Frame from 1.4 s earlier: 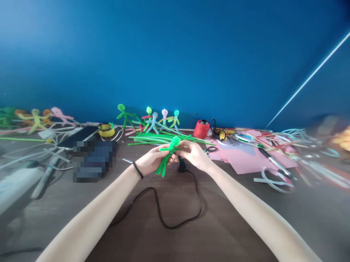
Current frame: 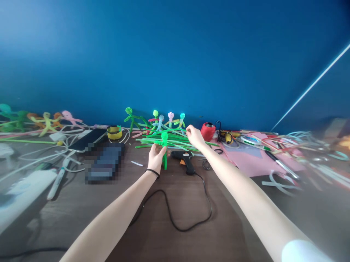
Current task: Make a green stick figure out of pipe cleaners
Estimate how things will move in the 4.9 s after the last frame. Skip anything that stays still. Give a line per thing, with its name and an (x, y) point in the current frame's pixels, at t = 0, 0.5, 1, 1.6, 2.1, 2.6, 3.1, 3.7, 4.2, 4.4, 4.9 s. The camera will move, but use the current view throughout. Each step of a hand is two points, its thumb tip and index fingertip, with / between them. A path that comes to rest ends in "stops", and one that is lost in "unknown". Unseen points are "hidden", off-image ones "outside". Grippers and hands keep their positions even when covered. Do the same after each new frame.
green pipe cleaner stick figure: (165, 150) (161, 150) (164, 152) (174, 154) (180, 152) (181, 154) (180, 157) (183, 158) (185, 158) stops
green pipe cleaner: (171, 131) (187, 135) (209, 183) (215, 180) (219, 183) (223, 183) (223, 182) (224, 178) hidden hidden hidden
left hand: (168, 147)/(161, 147) (163, 146)/(161, 147) (165, 148)/(163, 148) (175, 151)/(173, 149) (180, 152)/(177, 147) (184, 146)/(183, 144) (183, 147)/(183, 145) (185, 148)/(186, 147) (187, 148)/(187, 148) stops
right hand: (188, 132)/(185, 131) (206, 141)/(206, 144) (215, 169)/(211, 167) (186, 167)/(185, 169) (184, 149)/(183, 147) (186, 150)/(186, 150) (184, 152)/(186, 151) (187, 153)/(186, 147) stops

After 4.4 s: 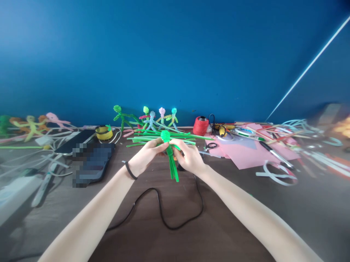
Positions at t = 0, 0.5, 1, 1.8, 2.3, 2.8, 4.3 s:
green pipe cleaner: hidden hidden hidden hidden hidden (203, 169) (205, 159)
left hand: (171, 144)/(173, 145) (171, 145)/(172, 144) (172, 146)/(170, 145) (172, 148)/(173, 144) (172, 149)/(172, 150) (170, 150)/(171, 150) (171, 152)/(171, 154)
right hand: (175, 149)/(168, 144) (175, 149)/(169, 144) (174, 149)/(172, 146) (174, 151)/(175, 150) (172, 153)/(173, 153) (172, 153)/(173, 152) (175, 151)/(180, 159)

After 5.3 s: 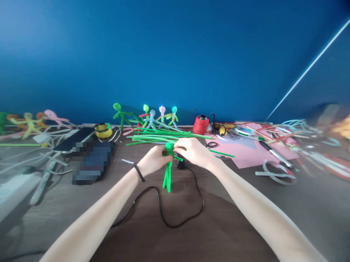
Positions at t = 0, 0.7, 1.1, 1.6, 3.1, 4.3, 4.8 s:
green pipe cleaner stick figure: (169, 166) (164, 153) (164, 155) (165, 158) (161, 155) (162, 157) (162, 153)
green pipe cleaner: (207, 151) (206, 161) (204, 154) (205, 153) (205, 155) (205, 153) (208, 155)
left hand: (172, 157)/(174, 158) (166, 144)/(161, 150) (168, 145)/(168, 148) (168, 150)/(168, 151) (164, 147)/(160, 150) (165, 151)/(164, 152) (163, 144)/(160, 149)
right hand: (175, 150)/(174, 154) (171, 152)/(169, 157) (176, 148)/(177, 153) (174, 145)/(174, 149) (171, 152)/(170, 154) (179, 148)/(181, 150) (176, 153)/(173, 153)

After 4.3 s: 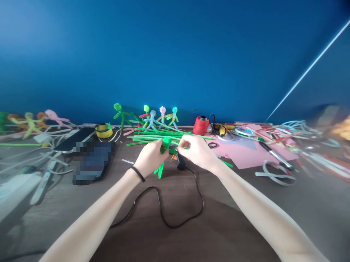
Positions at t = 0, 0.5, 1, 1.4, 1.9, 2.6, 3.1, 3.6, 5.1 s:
green pipe cleaner: (206, 154) (209, 156) (212, 157) (211, 158) (206, 160) (174, 146) (177, 152) (175, 147) (178, 150)
left hand: (166, 151)/(165, 152) (164, 144)/(161, 149) (169, 149)/(169, 152) (170, 153)/(168, 154) (166, 147)/(163, 152) (169, 146)/(168, 149) (170, 151)/(169, 153) (167, 148)/(165, 150) (172, 150)/(172, 151)
right hand: (180, 149)/(182, 150) (176, 154)/(174, 153) (180, 150)/(180, 151) (184, 149)/(184, 150) (176, 151)/(174, 152) (180, 150)/(179, 150) (185, 148)/(184, 150) (180, 145)/(182, 146) (183, 149)/(179, 149)

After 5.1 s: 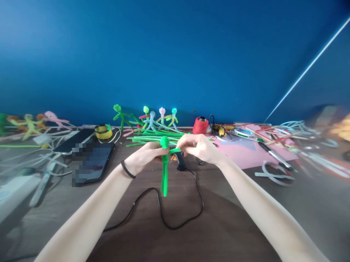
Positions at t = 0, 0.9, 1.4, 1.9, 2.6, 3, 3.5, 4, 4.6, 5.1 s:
green pipe cleaner stick figure: (165, 164) (166, 169) (166, 161) (165, 155) (167, 168) (169, 173) (168, 169) (167, 161) (169, 171) (168, 169)
green pipe cleaner: (177, 151) (208, 149) (175, 149) (174, 145) (181, 155) (182, 159) (181, 155) (176, 150) (182, 158) (180, 157)
left hand: (171, 151)/(171, 152) (172, 159)/(176, 160) (169, 151)/(169, 156) (168, 142)/(168, 147) (174, 157)/(176, 159) (177, 164)/(182, 161) (173, 160)/(177, 161) (172, 150)/(172, 152) (177, 161)/(179, 162) (175, 159)/(176, 161)
right hand: (182, 150)/(178, 150) (185, 151)/(186, 155) (178, 152)/(173, 154) (180, 156)/(174, 161) (183, 151)/(185, 151) (183, 153)/(184, 154) (182, 152)/(183, 155) (181, 158)/(182, 162) (184, 157)/(185, 158) (181, 152)/(183, 157)

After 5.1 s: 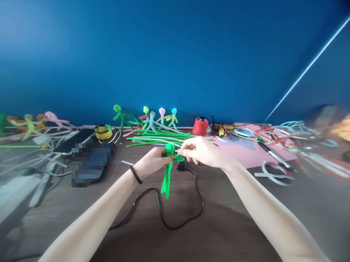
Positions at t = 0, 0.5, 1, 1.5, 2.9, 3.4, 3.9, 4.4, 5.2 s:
green pipe cleaner stick figure: (168, 169) (168, 163) (168, 166) (168, 168) (169, 172) (168, 168) (167, 162) (167, 168) (167, 170)
green pipe cleaner: (179, 157) (176, 151) (179, 154) (179, 158) (182, 162) (177, 157) (176, 152) (180, 158) (179, 159)
left hand: (175, 159)/(176, 161) (173, 151)/(172, 155) (174, 155)/(176, 157) (173, 159)/(175, 160) (177, 162)/(180, 163) (173, 160)/(173, 161) (171, 152)/(172, 156) (176, 157)/(178, 159) (174, 161)/(177, 160)
right hand: (180, 152)/(183, 157) (178, 159)/(180, 163) (181, 157)/(185, 158) (178, 153)/(179, 157) (181, 159)/(182, 159) (177, 157)/(177, 160) (177, 164)/(177, 170) (182, 161)/(184, 163) (178, 149)/(180, 154)

